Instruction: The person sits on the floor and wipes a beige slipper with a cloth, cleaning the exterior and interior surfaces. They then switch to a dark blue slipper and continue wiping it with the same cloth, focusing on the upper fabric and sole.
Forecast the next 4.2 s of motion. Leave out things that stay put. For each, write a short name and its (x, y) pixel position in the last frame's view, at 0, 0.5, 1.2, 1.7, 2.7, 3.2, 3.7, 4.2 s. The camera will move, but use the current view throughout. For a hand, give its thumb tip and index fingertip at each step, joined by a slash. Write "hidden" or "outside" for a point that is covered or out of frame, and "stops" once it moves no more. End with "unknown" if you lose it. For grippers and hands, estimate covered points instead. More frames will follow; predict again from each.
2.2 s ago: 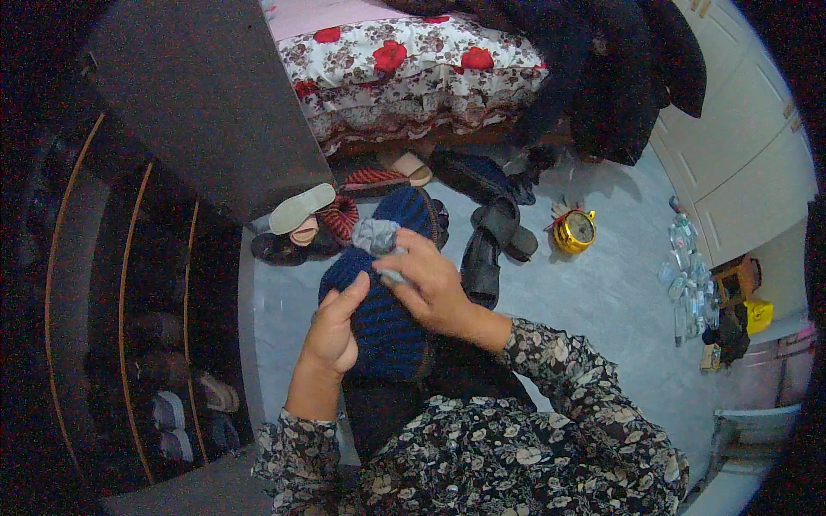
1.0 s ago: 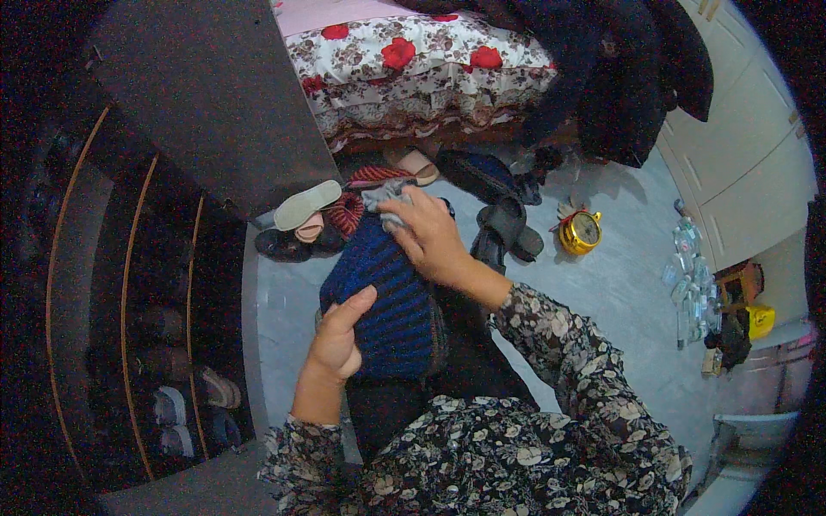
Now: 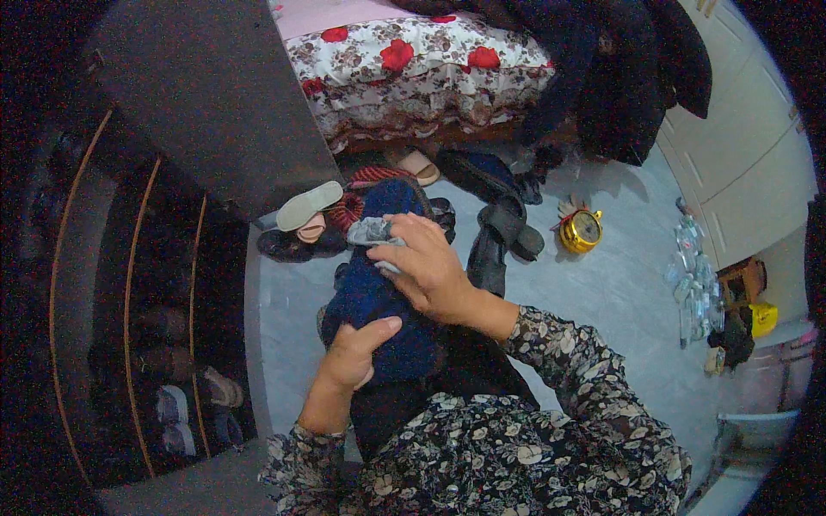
dark blue striped knitted slipper: (382, 292) (399, 286) (387, 292) (442, 228) (409, 310) (418, 284) (413, 306) (405, 297)
light grey cloth: (373, 236) (385, 186) (368, 252) (393, 275) (372, 284) (339, 349) (379, 307) (444, 232)
left hand: (394, 319)/(398, 289) (422, 344)/(420, 313) (419, 333)/(417, 308) (437, 338)/(434, 319) (466, 372)/(419, 396) (461, 383)/(445, 356) (454, 369)/(453, 342) (438, 369)/(442, 355)
right hand: (389, 272)/(376, 253) (398, 193)/(389, 178) (390, 271)/(367, 258) (424, 302)/(401, 284) (400, 310)/(373, 289) (367, 367)/(351, 359) (410, 327)/(390, 316) (460, 256)/(453, 234)

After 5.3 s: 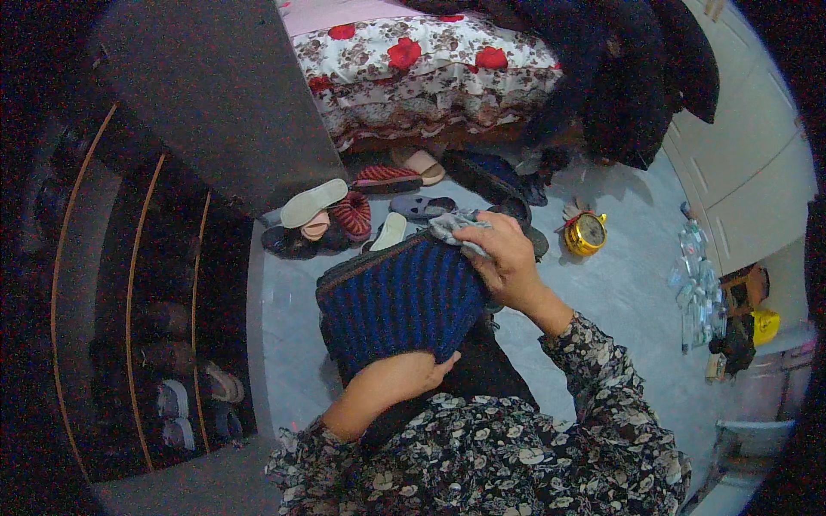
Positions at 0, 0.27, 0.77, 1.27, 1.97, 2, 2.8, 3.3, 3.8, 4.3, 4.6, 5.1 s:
dark blue striped knitted slipper: (405, 297) (409, 294) (411, 293) (407, 302) (405, 300) (405, 298) (409, 294) (416, 285) (424, 276) (420, 279) (427, 264) (436, 259)
light grey cloth: (454, 228) (469, 219) (488, 216) (417, 240) (439, 235) (442, 233) (474, 232) (427, 298) (516, 202) (471, 185) (444, 213) (443, 226)
left hand: (454, 367)/(433, 372) (464, 361)/(429, 382) (459, 363)/(425, 378) (459, 363)/(424, 383) (458, 365)/(431, 375) (459, 363)/(432, 372) (453, 367)/(442, 365) (462, 363)/(427, 375) (447, 336)/(432, 319) (431, 330)/(433, 283) (459, 309)/(461, 275) (472, 300)/(470, 274)
right hand: (472, 252)/(463, 233) (484, 238)/(479, 222) (498, 230)/(493, 217) (439, 267)/(424, 250) (457, 266)/(442, 242) (460, 264)/(446, 239) (481, 258)/(474, 241) (446, 331)/(430, 313) (520, 240)/(516, 215) (487, 213)/(479, 194) (464, 239)/(455, 224) (458, 258)/(449, 235)

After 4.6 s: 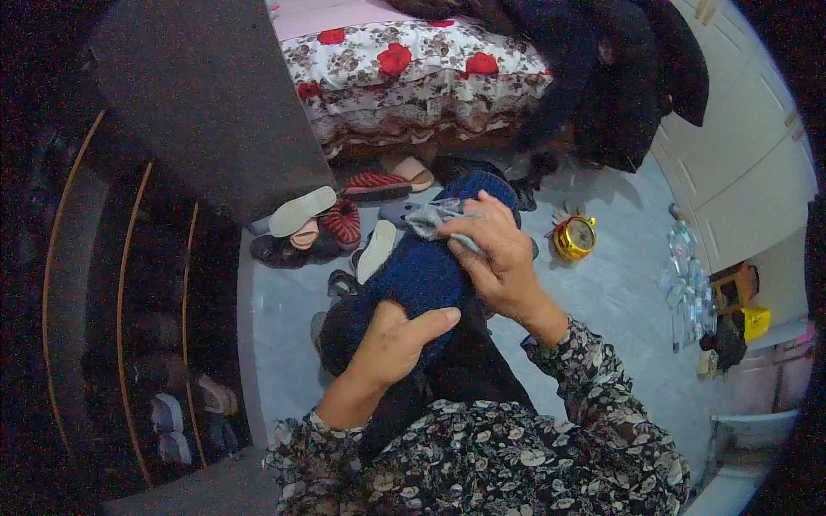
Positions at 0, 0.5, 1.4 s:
dark blue striped knitted slipper: (419, 271) (428, 266) (439, 253)
light grey cloth: (436, 219) (434, 233) (489, 187)
left hand: (453, 314)/(453, 281) (465, 305)/(462, 280) (465, 292)/(466, 284)
right hand: (456, 245)/(447, 230) (450, 264)/(441, 241) (498, 201)/(494, 190)

